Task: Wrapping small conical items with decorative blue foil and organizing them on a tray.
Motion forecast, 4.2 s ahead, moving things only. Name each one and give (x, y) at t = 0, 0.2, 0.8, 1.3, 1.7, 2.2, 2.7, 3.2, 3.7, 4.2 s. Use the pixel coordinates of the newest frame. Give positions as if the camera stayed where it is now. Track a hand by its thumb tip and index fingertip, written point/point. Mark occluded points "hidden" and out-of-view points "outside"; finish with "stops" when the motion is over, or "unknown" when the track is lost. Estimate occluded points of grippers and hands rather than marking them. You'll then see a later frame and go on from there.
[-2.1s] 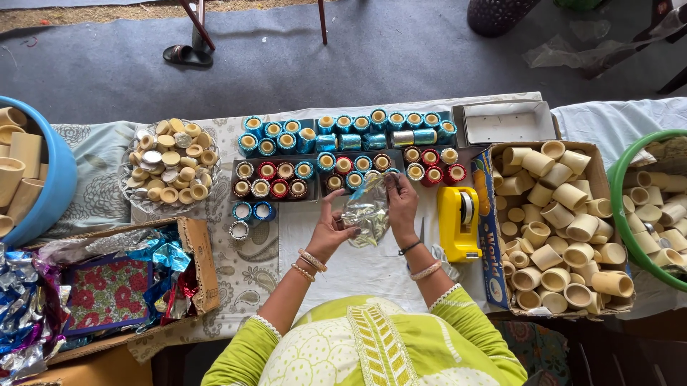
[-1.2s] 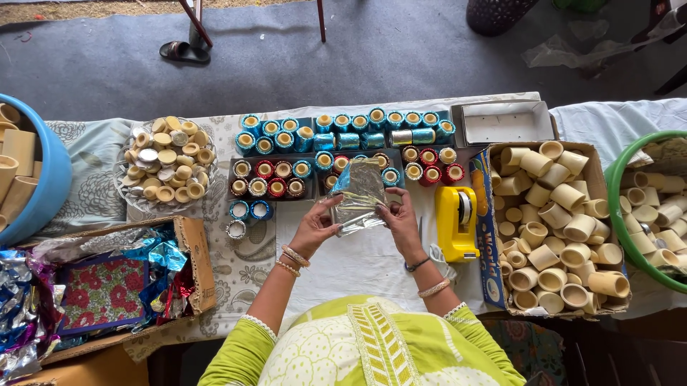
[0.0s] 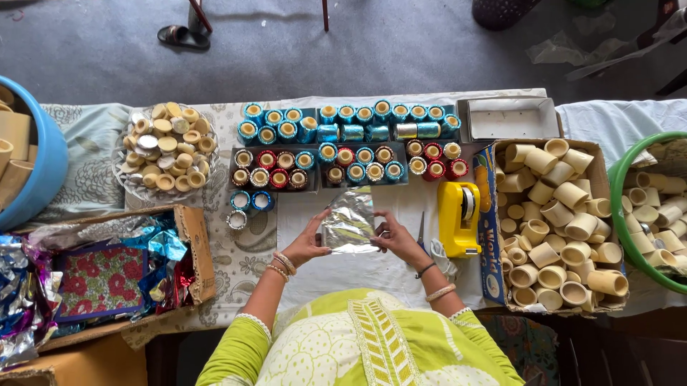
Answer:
blue and silver foil sheet: (350, 222) (338, 229) (334, 232) (349, 224) (353, 214) (346, 228) (353, 226) (359, 229) (359, 225) (358, 220)
small wooden cup-shaped cylinder: hidden (359, 205) (357, 209) (370, 207) (349, 220) (348, 218) (350, 217) stops
left hand: (330, 252)/(331, 209) (321, 256)/(321, 213) (321, 246)/(319, 220) (341, 241)/(334, 206) (344, 239)/(337, 206) (328, 232)/(326, 212) (340, 228)/(347, 216) (348, 227)/(348, 204) (350, 229)/(349, 214) (349, 228)/(350, 215)
right hand: (372, 239)/(373, 216) (368, 233)/(372, 220) (357, 221)/(356, 195) (359, 218)/(371, 197) (352, 233)/(349, 209) (353, 229)/(351, 209) (351, 229)/(355, 204) (360, 223)/(361, 210) (370, 222)/(376, 208) (355, 249)/(360, 230)

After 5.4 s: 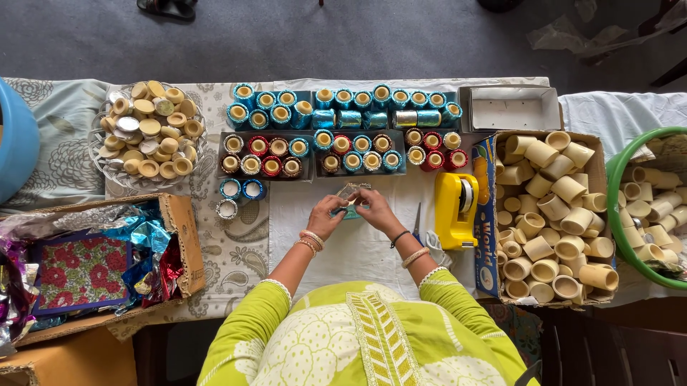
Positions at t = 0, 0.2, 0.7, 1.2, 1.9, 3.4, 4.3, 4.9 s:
right hand: (355, 207)/(351, 199) (351, 207)/(350, 200) (364, 192)/(365, 188) (352, 210)/(355, 206) (361, 207)/(364, 199) (357, 205)/(358, 203) (350, 211)/(350, 207) (358, 204)/(358, 203)

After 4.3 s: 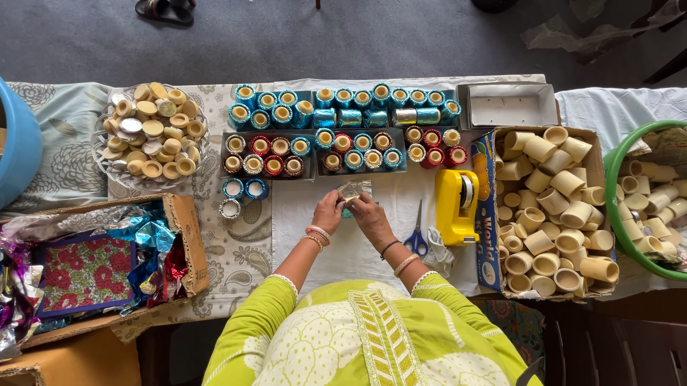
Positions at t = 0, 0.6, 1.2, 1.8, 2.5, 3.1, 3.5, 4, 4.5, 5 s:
right hand: (350, 208)/(349, 204) (358, 201)/(358, 201) (370, 196)/(372, 192) (368, 204)/(376, 192) (368, 203)/(376, 190) (374, 199)/(379, 189) (379, 198)/(377, 194) (353, 203)/(354, 199) (360, 201)/(363, 192) (355, 203)/(354, 202)

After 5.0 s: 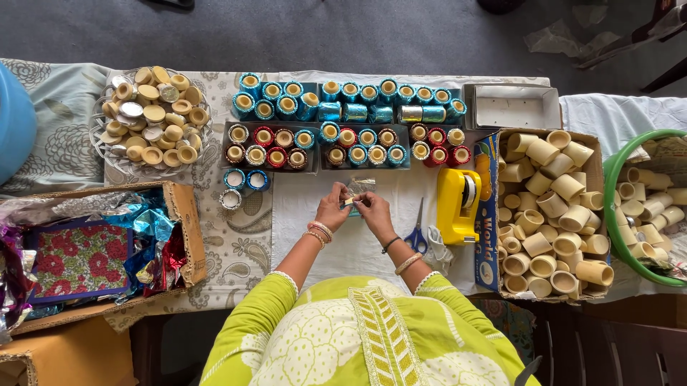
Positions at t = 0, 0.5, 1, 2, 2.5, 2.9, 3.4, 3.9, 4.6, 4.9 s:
small wooden cup-shaped cylinder: (352, 202) (354, 200) (352, 201) (356, 202) (352, 203) (353, 200) (354, 201) (358, 205) (365, 201) (367, 201)
left hand: (350, 206)/(345, 191) (350, 206)/(345, 191) (352, 206)/(347, 194) (352, 208)/(351, 200) (339, 193)/(345, 180) (350, 187)/(349, 182) (346, 183)/(353, 171) (356, 200)/(359, 197) (353, 206)/(357, 201) (352, 205)/(356, 204)
right hand: (355, 202)/(355, 200) (355, 200)/(356, 195) (358, 204)/(357, 195) (360, 205)/(359, 192) (356, 213)/(359, 200) (356, 212)/(358, 198) (358, 213)/(361, 197) (360, 210)/(374, 180) (363, 206)/(368, 198) (370, 205)/(370, 194)

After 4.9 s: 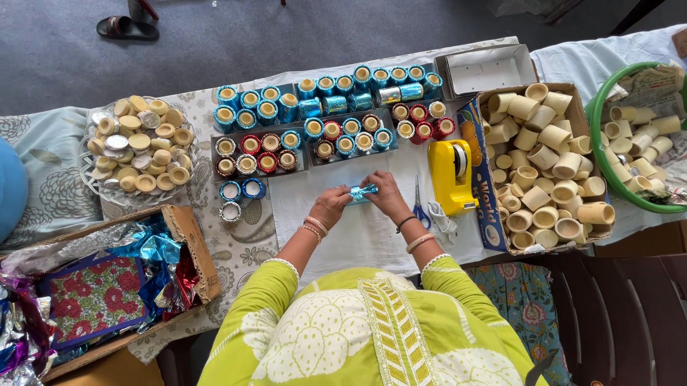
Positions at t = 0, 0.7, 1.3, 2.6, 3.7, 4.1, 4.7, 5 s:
blue and silver foil sheet: (361, 194) (344, 199) (362, 195) (350, 204) (350, 198) stops
small wooden cup-shaped cylinder: (360, 194) (344, 199) (361, 195) (350, 199) stops
left hand: (346, 200)/(349, 199) (328, 222)/(333, 212) (354, 208)/(353, 189) (343, 209)/(347, 184) (346, 194)/(345, 188) (345, 193)/(345, 185) (347, 201)/(351, 196) (349, 197)/(351, 192)
right hand: (364, 197)/(362, 186) (363, 201)/(356, 191) (367, 201)/(369, 179) (355, 211)/(358, 192) (355, 198)/(355, 186) stops

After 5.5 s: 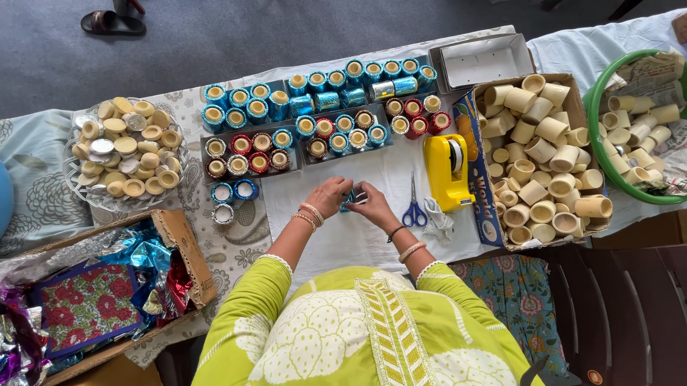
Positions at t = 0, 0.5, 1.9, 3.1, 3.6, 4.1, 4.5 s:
left hand: (343, 198)/(346, 193) (342, 196)/(343, 179) (341, 197)/(341, 190) (342, 200)/(343, 192) (344, 209)/(357, 196) stops
right hand: (346, 206)/(352, 192) (346, 203)/(352, 192) (354, 197)/(358, 189) (360, 216)/(358, 208) (360, 211)/(360, 199) (356, 206)/(359, 199) (358, 204)/(359, 196)

